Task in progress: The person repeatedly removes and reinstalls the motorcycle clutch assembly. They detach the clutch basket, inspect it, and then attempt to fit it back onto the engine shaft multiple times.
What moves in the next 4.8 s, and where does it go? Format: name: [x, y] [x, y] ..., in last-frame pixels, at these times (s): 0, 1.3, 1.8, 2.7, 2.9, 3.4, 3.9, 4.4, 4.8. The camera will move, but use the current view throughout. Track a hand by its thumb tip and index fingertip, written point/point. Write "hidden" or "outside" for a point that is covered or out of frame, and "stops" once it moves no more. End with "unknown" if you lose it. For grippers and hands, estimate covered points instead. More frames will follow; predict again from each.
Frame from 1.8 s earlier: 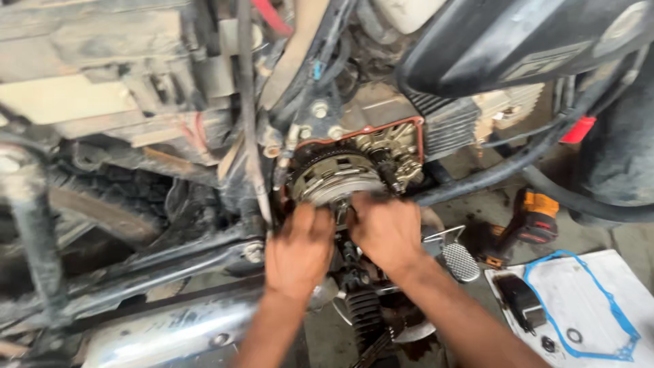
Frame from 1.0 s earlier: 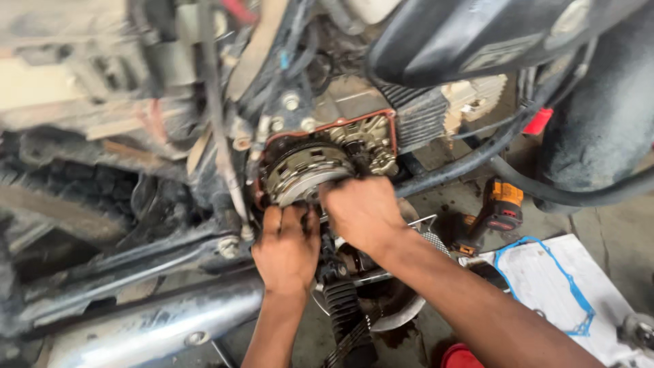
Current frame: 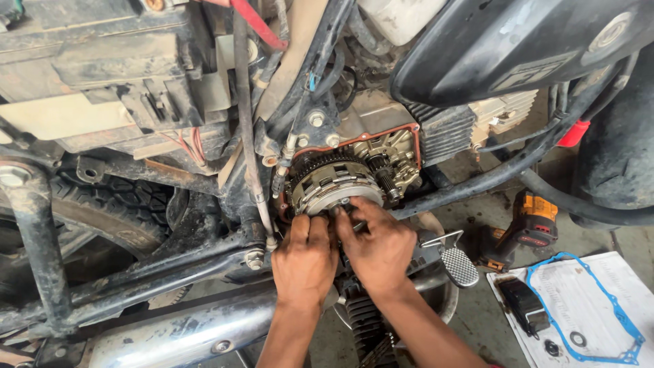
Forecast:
left hand: [327, 233]/[322, 232] [322, 234]/[319, 228] [321, 239]/[317, 234] [300, 227]/[303, 220] [303, 226]/[309, 214] [302, 223]/[312, 212] [321, 229]/[313, 229] [323, 230]/[311, 234] [320, 232]/[309, 239]
right hand: [342, 212]/[354, 202] [344, 205]/[349, 216] [332, 205]/[345, 219] [341, 239]/[352, 228] [328, 250]/[345, 243] [329, 240]/[346, 236] [345, 232]/[357, 235] [350, 227]/[362, 230] [347, 230]/[358, 234]

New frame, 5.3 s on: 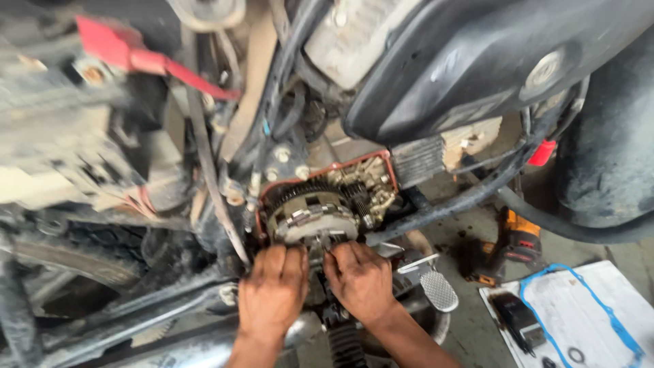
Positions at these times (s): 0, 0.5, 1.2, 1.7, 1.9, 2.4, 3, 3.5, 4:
right hand: [327, 254]/[338, 259] [328, 251]/[339, 254] [332, 246]/[342, 247] [329, 249]/[339, 248] [333, 249]/[342, 253] stops

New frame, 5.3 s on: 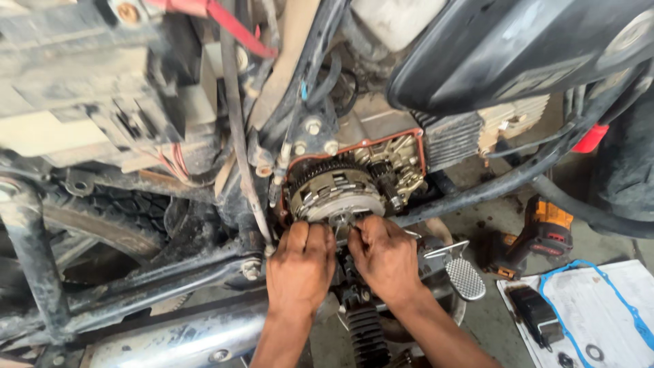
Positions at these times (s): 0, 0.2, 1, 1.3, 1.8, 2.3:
round metal clutch hub and plate assembly: [340, 208] [343, 212] [332, 205] [332, 190] [325, 202] [341, 212]
left hand: [330, 234]/[321, 239] [331, 234]/[324, 239] [317, 212]/[301, 188] [308, 205]/[295, 180] [307, 215]/[292, 177] [327, 232]/[305, 202]
right hand: [354, 229]/[364, 229] [363, 238]/[379, 217] [347, 215]/[341, 215] [341, 199]/[337, 198] [339, 210]/[339, 197] [357, 220]/[359, 202]

